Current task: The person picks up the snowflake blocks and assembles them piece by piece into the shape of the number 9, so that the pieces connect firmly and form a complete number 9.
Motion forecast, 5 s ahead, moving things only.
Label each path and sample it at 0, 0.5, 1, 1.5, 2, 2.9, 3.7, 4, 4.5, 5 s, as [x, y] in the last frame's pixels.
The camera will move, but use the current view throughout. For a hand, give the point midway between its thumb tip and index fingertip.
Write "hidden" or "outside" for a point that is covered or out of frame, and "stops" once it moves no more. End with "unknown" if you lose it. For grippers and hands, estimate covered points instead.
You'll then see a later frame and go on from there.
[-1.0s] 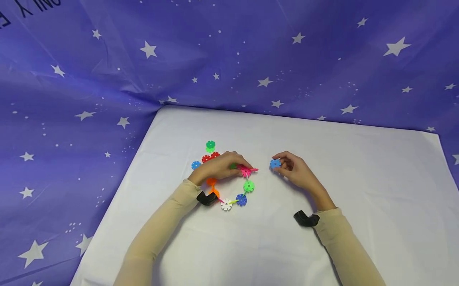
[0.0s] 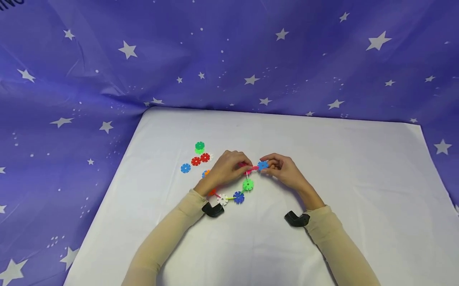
multicolored snowflake block ring: [228, 182] [229, 183] [228, 181] [237, 178] [238, 178] [238, 176] [239, 174] stops
light blue snowflake block: [263, 165] [261, 167] [260, 167] [271, 165] [271, 165] [271, 170] [271, 167] [272, 166] stops
left hand: [251, 168] [250, 171] [252, 168] [233, 158] [226, 195] [227, 196] [230, 193] [232, 193] [232, 189] [234, 188]
right hand: [261, 166] [257, 168] [257, 167] [267, 165] [265, 168] [239, 196] [241, 192] stops

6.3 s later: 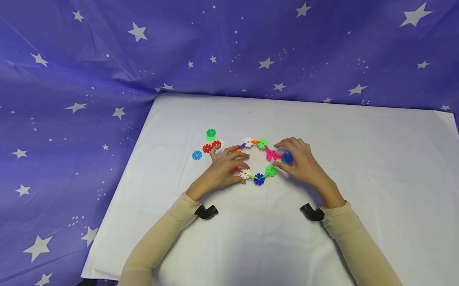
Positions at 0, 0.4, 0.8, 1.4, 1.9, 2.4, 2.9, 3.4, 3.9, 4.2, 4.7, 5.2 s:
multicolored snowflake block ring: [253, 160] [254, 163] [258, 165] stops
light blue snowflake block: [287, 157] [287, 158] [290, 157] [292, 156] [294, 158] [293, 158] [293, 158] [294, 158] [294, 158] [294, 158] [295, 161] [296, 161]
light blue snowflake block: hidden hidden hidden [219, 163] [222, 153] [221, 152] [220, 153] [219, 150] [218, 146] [217, 144] [255, 134] [272, 134]
white snowflake block: [223, 144] [223, 144] [223, 144] [223, 144] [222, 143] [221, 143] [219, 142] [219, 143] [219, 142] [220, 141] [257, 132] [274, 131]
left hand: [246, 177] [246, 180] [241, 169] [212, 153] [221, 148] [222, 149] [223, 148] [221, 151] [219, 146] [219, 143] [257, 133] [268, 130]
right hand: [272, 160] [282, 160] [286, 158] [288, 159] [289, 161] [289, 161] [289, 161] [289, 161] [290, 161] [289, 161] [290, 165] [290, 165]

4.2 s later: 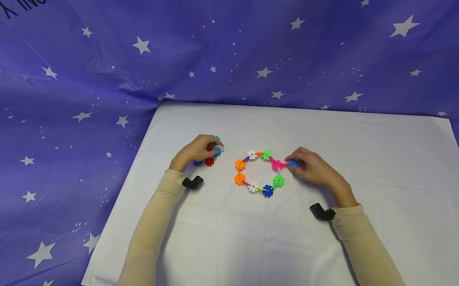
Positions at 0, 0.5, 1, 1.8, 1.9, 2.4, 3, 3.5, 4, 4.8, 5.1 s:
light blue snowflake block: [198, 163] [198, 163] [198, 163] [198, 163] [198, 163] [198, 163] [198, 163] [198, 161] [206, 159] [250, 139] [262, 143]
light blue snowflake block: [217, 151] [254, 140] [273, 139] stops
red snowflake block: [209, 161] [209, 161] [209, 161] [209, 161] [209, 161] [209, 161] [209, 161] [209, 161] [211, 161] [255, 143] [257, 142]
red snowflake block: [210, 147] [223, 152] [225, 151] [228, 151] [229, 152] [234, 152] [256, 140] [257, 144] [257, 144] [259, 145] [252, 136]
white snowflake block: [220, 148] [256, 138] [274, 137] stops
dark green snowflake block: [217, 138] [217, 138] [217, 138] [221, 145] [222, 146] [234, 146] [262, 138] [262, 137] [262, 137] [262, 137] [269, 130]
light green snowflake block: [211, 145] [211, 145] [211, 145] [218, 146] [220, 146] [229, 147] [259, 140] [262, 142] [262, 142] [262, 142] [272, 135]
left hand: [219, 150] [256, 139] [267, 137] [225, 148] [225, 149] [231, 149] [255, 141] [202, 161] [207, 162] [250, 145] [256, 139]

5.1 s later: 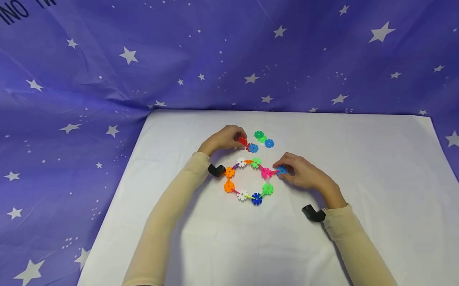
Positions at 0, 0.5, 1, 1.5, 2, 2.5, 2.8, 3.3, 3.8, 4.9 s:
multicolored snowflake block ring: [249, 180] [249, 180] [239, 179] [232, 176] [235, 174] [232, 172] [230, 172] [231, 170] [219, 170] [219, 171]
light blue snowflake block: [282, 170] [278, 172] [273, 170] [268, 170] [268, 168] [268, 166] [267, 168] [268, 167] [254, 165] hidden
light blue snowflake block: [253, 148] [260, 151] [260, 151] [260, 151] [260, 151] [260, 151] [260, 151] [260, 151] [260, 151] [269, 162]
light blue snowflake block: [269, 143] [269, 143] [271, 145] [286, 154] [282, 162] [278, 163] [274, 165] [275, 163] [261, 164] [260, 163]
left hand: [247, 144] [238, 155] [233, 160] [260, 169] [267, 170] [266, 169] [267, 169] [267, 168] [255, 167] [256, 164]
right hand: [276, 174] [276, 160] [271, 146] [287, 153] [279, 164] [276, 167] [275, 169] [274, 169] [271, 158] [268, 162]

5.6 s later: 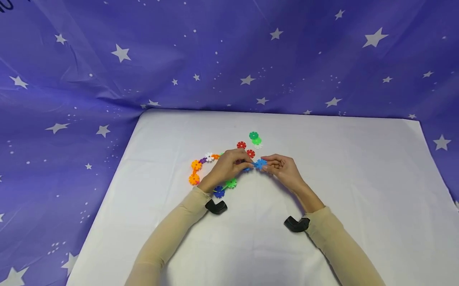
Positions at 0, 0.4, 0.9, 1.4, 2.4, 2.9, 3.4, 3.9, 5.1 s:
multicolored snowflake block ring: [214, 174] [215, 174] [208, 172] [205, 172] [204, 173] [205, 174] [206, 173] [206, 173] [198, 172]
light blue snowflake block: [247, 169] [247, 168] [242, 166] [237, 163] hidden hidden hidden hidden hidden
light blue snowflake block: [261, 164] [261, 164] [254, 161] [250, 162] [249, 162] [251, 161] [253, 162] [253, 160] [244, 161]
light blue snowflake block: [254, 164] [254, 164] [247, 161] [244, 162] [242, 161] [243, 161] [245, 162] [246, 160] [237, 162]
red snowflake block: [250, 153] [250, 153] [250, 153] [250, 153] [264, 154] [260, 160] [261, 161] [261, 161] [251, 164]
light green snowflake block: [257, 141] [257, 141] [257, 141] [257, 141] [257, 141] [257, 141] [257, 141] [257, 141] [264, 147]
left hand: [253, 166] [253, 164] [246, 164] [240, 166] [249, 163] [251, 162] [253, 163] [253, 162] [244, 163]
right hand: [262, 163] [262, 163] [261, 153] [252, 145] [264, 158] [260, 163] [261, 165] [260, 167] [254, 151]

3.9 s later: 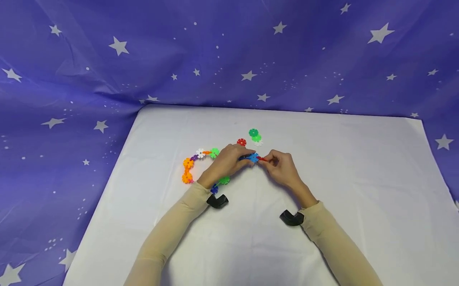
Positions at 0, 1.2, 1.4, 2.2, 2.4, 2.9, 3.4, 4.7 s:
light blue snowflake block: [254, 157] [244, 159] [246, 160] [245, 160] [245, 160] [244, 158] [243, 157] hidden
red snowflake block: [263, 159] [252, 161] [254, 162] [253, 163] [254, 162] [254, 160] [254, 162] [252, 163]
red snowflake block: [242, 142] [250, 144] [249, 144] [269, 148] [271, 158] [264, 162] [260, 164] [259, 165]
white snowflake block: [259, 143] [259, 143] [259, 143] [259, 143] [259, 143] [259, 143] [259, 143] [276, 159]
light green snowflake block: [257, 138] [265, 144] [267, 144] [275, 142] stops
left hand: [253, 159] [244, 161] [245, 161] [248, 160] [252, 163] [253, 161] [254, 162] [260, 167]
right hand: [261, 165] [255, 148] [252, 148] [266, 148] [269, 153] [264, 161] [261, 164] [278, 156]

